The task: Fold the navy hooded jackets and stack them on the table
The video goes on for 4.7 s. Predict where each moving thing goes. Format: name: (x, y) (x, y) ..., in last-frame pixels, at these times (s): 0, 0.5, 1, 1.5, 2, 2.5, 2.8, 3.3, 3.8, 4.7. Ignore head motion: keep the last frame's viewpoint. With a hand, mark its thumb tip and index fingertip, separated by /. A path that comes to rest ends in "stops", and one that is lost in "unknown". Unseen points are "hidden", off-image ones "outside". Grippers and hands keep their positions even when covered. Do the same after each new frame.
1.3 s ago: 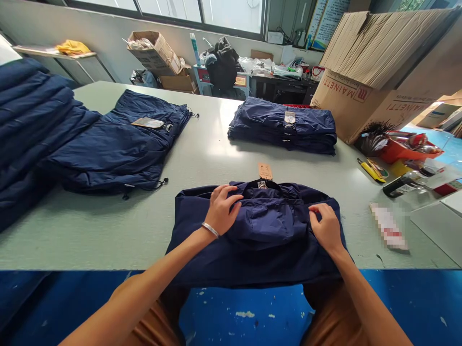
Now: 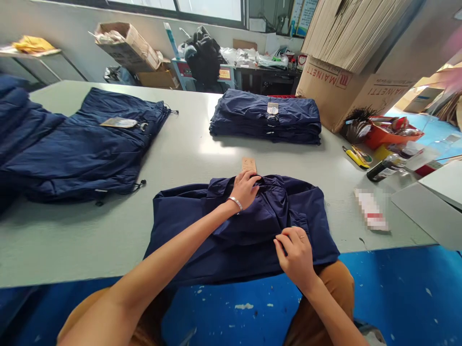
left hand: (257, 186)/(261, 179) (241, 224)/(245, 207) (231, 223)/(233, 207) (232, 185)/(236, 188) (238, 185)/(238, 190) (237, 190)/(238, 189) (237, 188)/(238, 188) (237, 185)/(236, 186) (235, 181)/(233, 185) (236, 172)/(235, 170)
right hand: (278, 238)/(274, 240) (248, 243)/(249, 226) (256, 224)/(259, 207) (253, 185)/(252, 188) (248, 185)/(249, 190) (250, 189)/(247, 189) (251, 188)/(243, 183) (248, 187)/(248, 189) (250, 181)/(250, 185) (250, 175)/(252, 176)

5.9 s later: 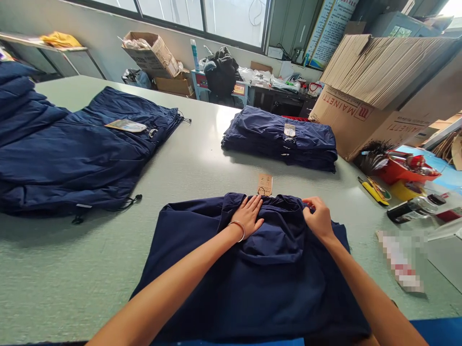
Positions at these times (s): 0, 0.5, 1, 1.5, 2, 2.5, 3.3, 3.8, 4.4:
left hand: (264, 218)/(263, 201) (261, 214)/(263, 199) (254, 236)/(252, 235) (247, 256)/(247, 260) (243, 270)/(244, 271) (302, 265)/(300, 239) (289, 250)/(291, 229) (253, 242)/(257, 226) (239, 236)/(245, 230)
right hand: (306, 207)/(300, 203) (296, 209)/(295, 210) (287, 229)/(286, 233) (289, 237)/(290, 246) (304, 226)/(303, 219) (303, 220)/(303, 221) (293, 236)/(281, 231) (274, 229)/(276, 213) unknown

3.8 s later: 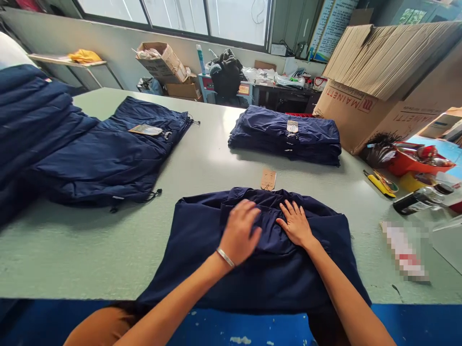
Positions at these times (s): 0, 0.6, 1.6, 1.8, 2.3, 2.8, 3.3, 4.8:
navy hooded jacket: (260, 250) (262, 253) (258, 250) (260, 251) (259, 250) (257, 251) (257, 244) (262, 228)
left hand: (257, 228)/(260, 214) (245, 223)/(250, 219) (257, 209)/(253, 194) (253, 205)/(250, 193) (237, 198)/(238, 183) (233, 210)/(233, 204) (233, 180)/(230, 178) (206, 229)/(216, 223)

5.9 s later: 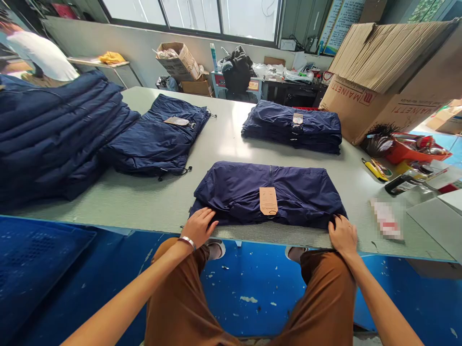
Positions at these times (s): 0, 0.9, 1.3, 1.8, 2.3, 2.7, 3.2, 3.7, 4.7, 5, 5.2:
left hand: (215, 220)/(218, 214) (220, 209)/(222, 212) (213, 218)/(220, 220) (217, 208)/(218, 213) (212, 219)/(224, 207) (208, 222)/(220, 215) (237, 220)/(240, 217) (236, 217)/(239, 204) (294, 203)/(298, 200) (290, 203)/(295, 198) (296, 208)/(298, 204)
right hand: (332, 222)/(332, 216) (239, 222)/(237, 214) (242, 225)/(237, 221) (234, 227)/(230, 232) (227, 241)/(220, 228) (245, 225)/(236, 216) (257, 225)/(252, 225) (256, 231)/(250, 230) (312, 224)/(309, 225) (315, 230)/(311, 232) (322, 222)/(318, 225)

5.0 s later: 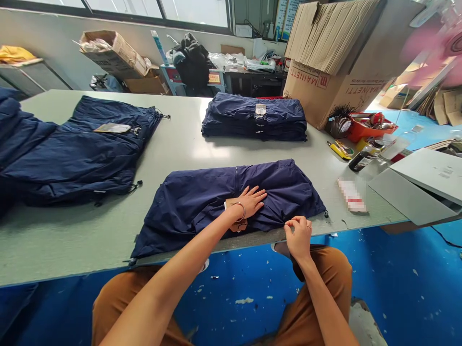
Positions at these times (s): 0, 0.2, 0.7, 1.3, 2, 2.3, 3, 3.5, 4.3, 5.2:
bunch of paper hang tags: (234, 210) (234, 210) (234, 210) (234, 210) (234, 210) (231, 220) (241, 201) (241, 200) (244, 203) (258, 203)
left hand: (262, 202)/(267, 195) (266, 207)/(269, 201) (266, 223)/(271, 222) (227, 219)/(232, 206) (204, 226)/(197, 211) (204, 226)/(197, 212) (204, 227)/(198, 211) (204, 226)/(197, 211) (204, 225)/(197, 211) (241, 220)/(248, 211)
right hand: (289, 224)/(286, 228) (294, 215)/(291, 219) (301, 210)/(299, 222) (274, 214)/(269, 203) (263, 215)/(261, 208) (229, 230)/(242, 211) (248, 206)/(253, 202) (250, 205)/(256, 197) (254, 208)/(255, 209) (252, 215)/(255, 209)

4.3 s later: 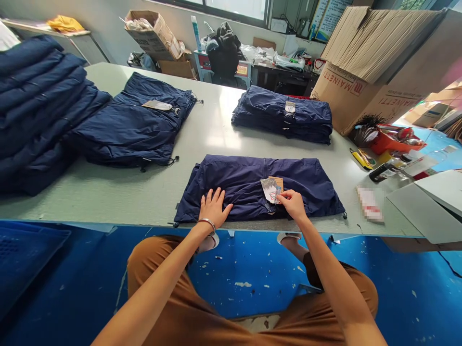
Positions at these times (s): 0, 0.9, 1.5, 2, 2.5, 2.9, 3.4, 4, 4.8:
bunch of paper hang tags: (272, 189) (288, 190) (281, 183) (268, 184) (267, 189) stops
left hand: (230, 203)/(224, 190) (265, 204)/(271, 198) (269, 216)/(272, 204) (257, 224)/(265, 212) (255, 233)/(264, 220) (252, 223)/(258, 204) (238, 195)/(235, 183) (212, 191)/(207, 180) (237, 169)/(233, 160)
right hand: (277, 196)/(277, 198) (280, 200)/(281, 196) (278, 195)/(279, 186) (270, 191)/(271, 180) (263, 194)/(260, 183) (278, 185)/(277, 175) (289, 195)/(290, 186) (296, 192)/(301, 185) (281, 171)/(281, 163)

